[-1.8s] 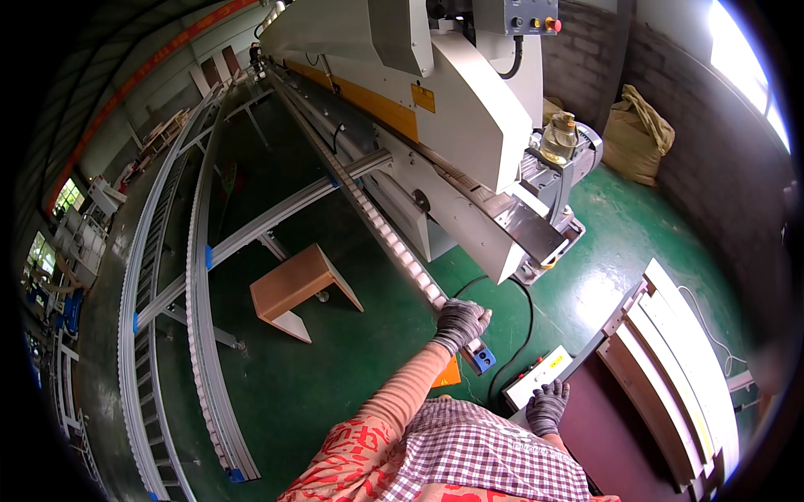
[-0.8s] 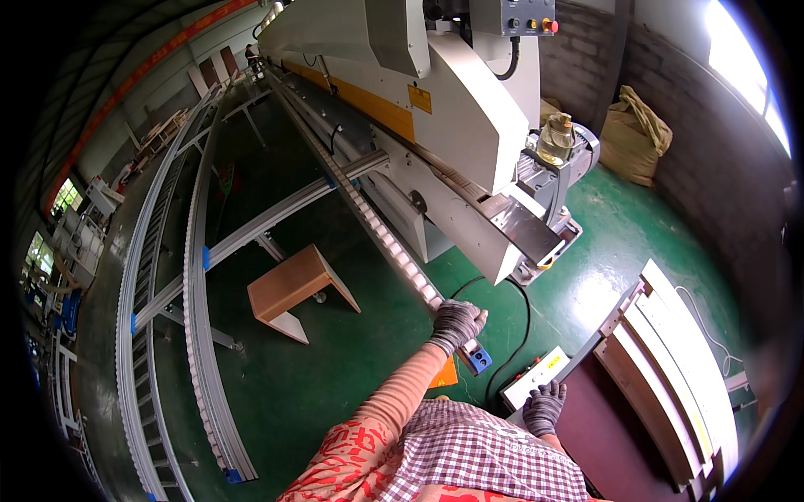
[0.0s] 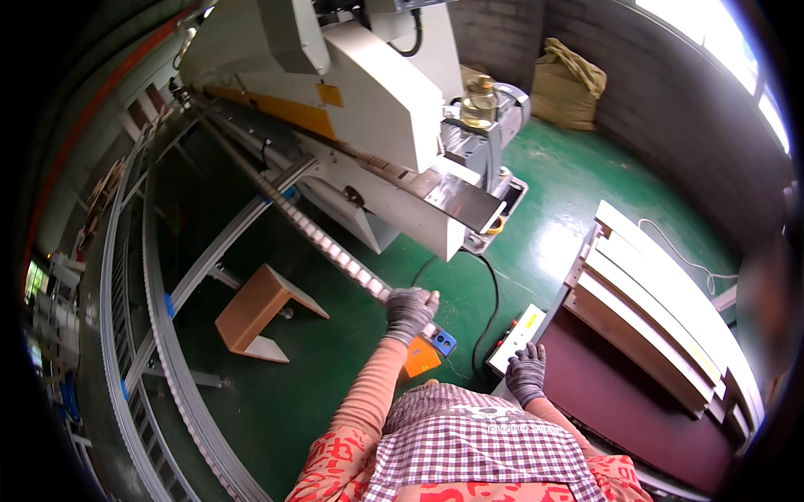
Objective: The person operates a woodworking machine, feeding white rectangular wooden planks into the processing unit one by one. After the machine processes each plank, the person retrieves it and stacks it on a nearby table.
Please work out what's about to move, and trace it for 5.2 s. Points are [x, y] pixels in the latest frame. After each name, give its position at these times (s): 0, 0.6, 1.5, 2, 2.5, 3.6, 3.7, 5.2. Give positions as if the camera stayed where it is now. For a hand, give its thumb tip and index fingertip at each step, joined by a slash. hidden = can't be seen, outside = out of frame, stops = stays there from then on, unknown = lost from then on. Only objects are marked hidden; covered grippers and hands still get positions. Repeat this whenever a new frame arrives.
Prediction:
left hand: [436, 293]/[424, 302] [440, 291]/[427, 302] [440, 291]/[427, 301] [439, 291]/[426, 302] [439, 291]/[426, 302] [436, 292]/[423, 301] [436, 292]/[423, 301] [461, 301]/[445, 312]

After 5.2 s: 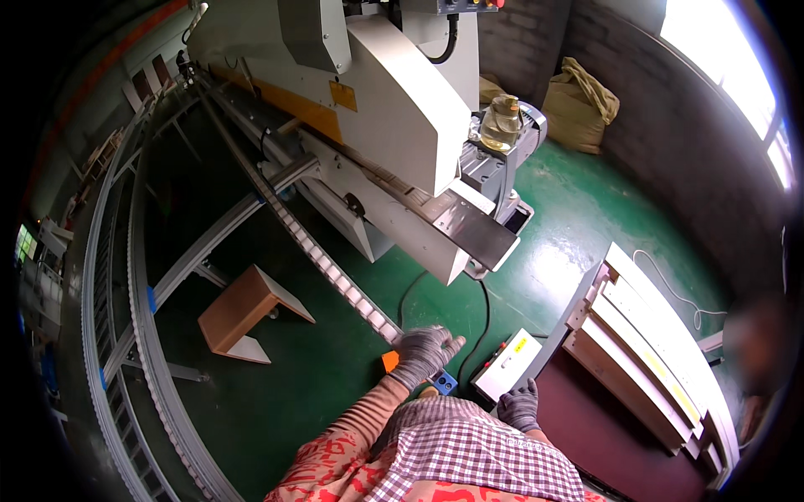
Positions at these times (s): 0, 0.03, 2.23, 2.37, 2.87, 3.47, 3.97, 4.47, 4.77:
short white plank with label: [289, 127] [289, 127] [455, 288] [498, 315] [569, 392] [588, 417] [581, 409] stops
left hand: [463, 339]/[444, 346] [468, 341]/[449, 350] [408, 269]/[411, 259] [453, 298]/[454, 285] [531, 382]/[532, 364] [480, 335]/[483, 322] [359, 268]/[362, 258] [348, 255]/[350, 246] [359, 266]/[358, 256]
right hand: [501, 403]/[505, 402] [502, 402]/[505, 402] [553, 389]/[557, 379] [566, 381]/[582, 366] [539, 402]/[558, 377] [546, 410]/[558, 390] [489, 403]/[491, 396] [485, 404]/[486, 394] [490, 410]/[489, 399]

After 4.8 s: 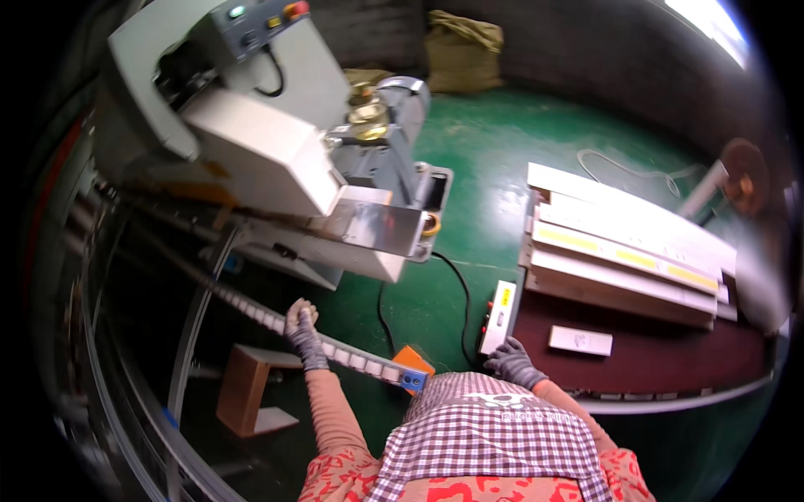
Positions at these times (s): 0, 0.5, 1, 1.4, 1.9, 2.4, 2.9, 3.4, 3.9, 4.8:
short white plank with drilled holes: hidden [243, 231] [289, 227] [332, 238] [522, 327] [582, 341] [574, 336] [580, 334] stops
left hand: [304, 306]/[300, 298] [288, 287]/[286, 292] [264, 242]/[273, 250] [301, 247]/[298, 247] [485, 323]/[476, 304] [487, 348]/[488, 337] [441, 349]/[439, 333] [391, 344]/[390, 332] [400, 340]/[398, 332] [399, 338]/[397, 332]
right hand: [493, 376]/[488, 367] [504, 369]/[497, 363] [504, 370]/[498, 368] [499, 372]/[492, 368] [513, 346]/[521, 312] [573, 358]/[577, 326] [584, 359]/[584, 323] [597, 355]/[592, 320] [590, 352]/[587, 324] [590, 353]/[586, 320]

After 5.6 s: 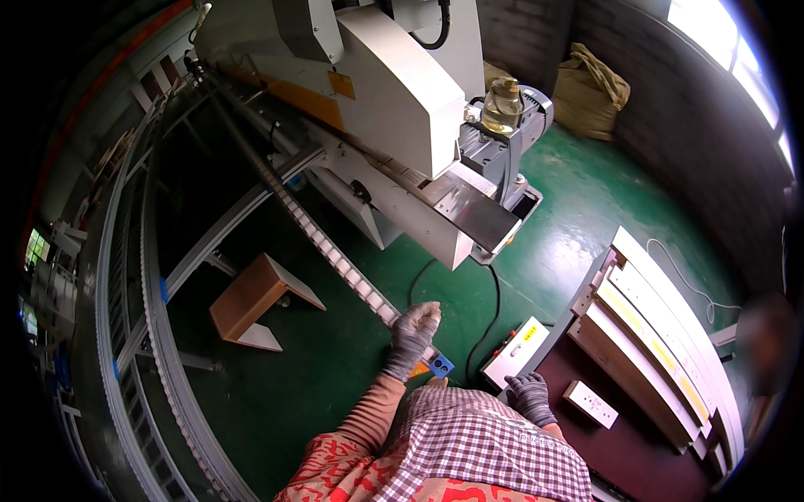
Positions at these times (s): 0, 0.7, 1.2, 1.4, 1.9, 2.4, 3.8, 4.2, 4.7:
notched white plank: [253, 97] [253, 97] [253, 97] [253, 97] [253, 97] [253, 97] [551, 358] [623, 383] [628, 419]
left hand: [437, 317]/[436, 306] [427, 305]/[425, 289] [405, 276]/[397, 265] [375, 252]/[375, 246] [326, 206]/[335, 207] [303, 174]/[309, 180] [482, 337]/[478, 322] [513, 355]/[516, 337] [469, 351]/[472, 336]
right hand: [510, 394]/[508, 380] [502, 399]/[499, 389] [501, 400]/[499, 390] [502, 401]/[500, 390] [500, 402]/[502, 393] [501, 404]/[503, 394] [527, 375]/[545, 334] [586, 396]/[607, 364] [615, 439]/[639, 416]

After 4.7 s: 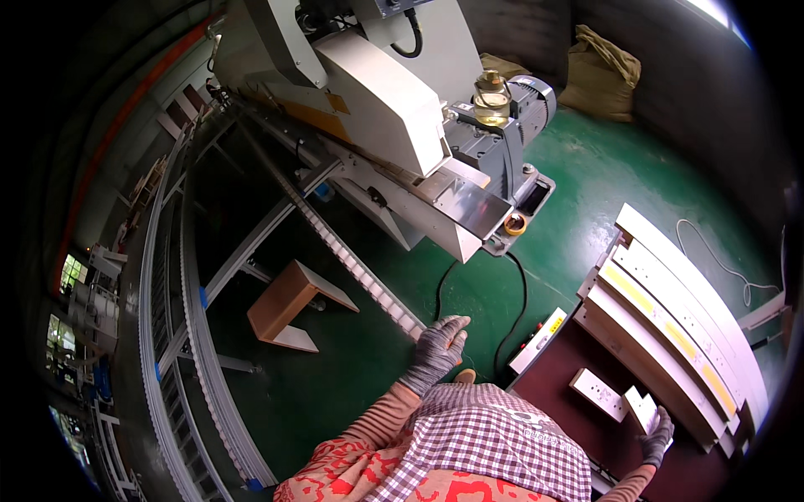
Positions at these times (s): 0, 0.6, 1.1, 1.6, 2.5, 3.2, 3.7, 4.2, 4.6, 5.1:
short white plank with label: [594, 402] [594, 402] [591, 396] [644, 447] [626, 425] [632, 422] [630, 422] [629, 424] [623, 427] [613, 425]
short white plank with drilled holes: [599, 394] [599, 394] [596, 391] [652, 446] [633, 420] [638, 417] [636, 417] [635, 419] [633, 423] [622, 423]
notched white plank: [644, 413] [646, 425] [617, 412] [617, 412] [617, 412] [617, 412] [617, 412] [617, 412] [617, 412] [610, 410]
left hand: [463, 333]/[465, 319] [444, 321]/[444, 308] [431, 313]/[432, 304] [428, 314]/[427, 306] [446, 323]/[444, 317] [458, 325]/[456, 319] [457, 325]/[455, 319] [455, 326]/[452, 321] [442, 322]/[441, 318] [415, 305]/[407, 304]
right hand: [634, 436]/[661, 411] [628, 442]/[663, 407] [597, 413]/[612, 395] [632, 469]/[654, 456] [619, 440]/[638, 419] [626, 440]/[649, 413] [624, 443]/[649, 413] [623, 444]/[648, 416] [616, 439]/[636, 418] [613, 428]/[623, 411]

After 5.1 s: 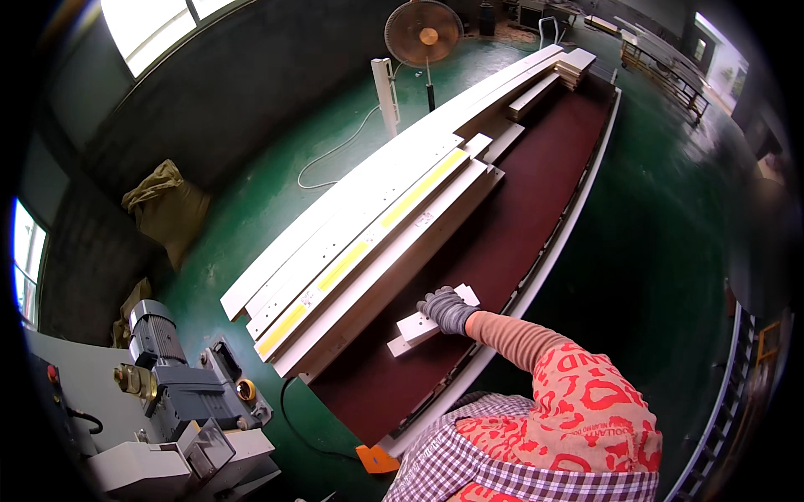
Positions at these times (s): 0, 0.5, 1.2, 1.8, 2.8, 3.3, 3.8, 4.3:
short white plank with label: [433, 328] [505, 308] [534, 163] hidden hidden hidden hidden hidden
short white plank with drilled holes: [433, 318] [504, 297] [534, 155] [489, 141] hidden hidden hidden hidden
notched white plank: [411, 340] [489, 322] [527, 161] [492, 149] hidden hidden hidden hidden
left hand: [302, 500]/outside [329, 500]/outside [552, 405]/[538, 414] [582, 385]/[574, 392] [585, 396]/[579, 401] [544, 420]/[536, 425] [486, 460]/[480, 461] [429, 458]/[428, 458]
right hand: [442, 321]/[426, 310] [512, 305]/[489, 290] [545, 166]/[528, 150] [501, 148]/[481, 137] [480, 318]/[446, 293] [462, 335]/[430, 300] [422, 396]/[376, 379] [410, 404]/[373, 381]

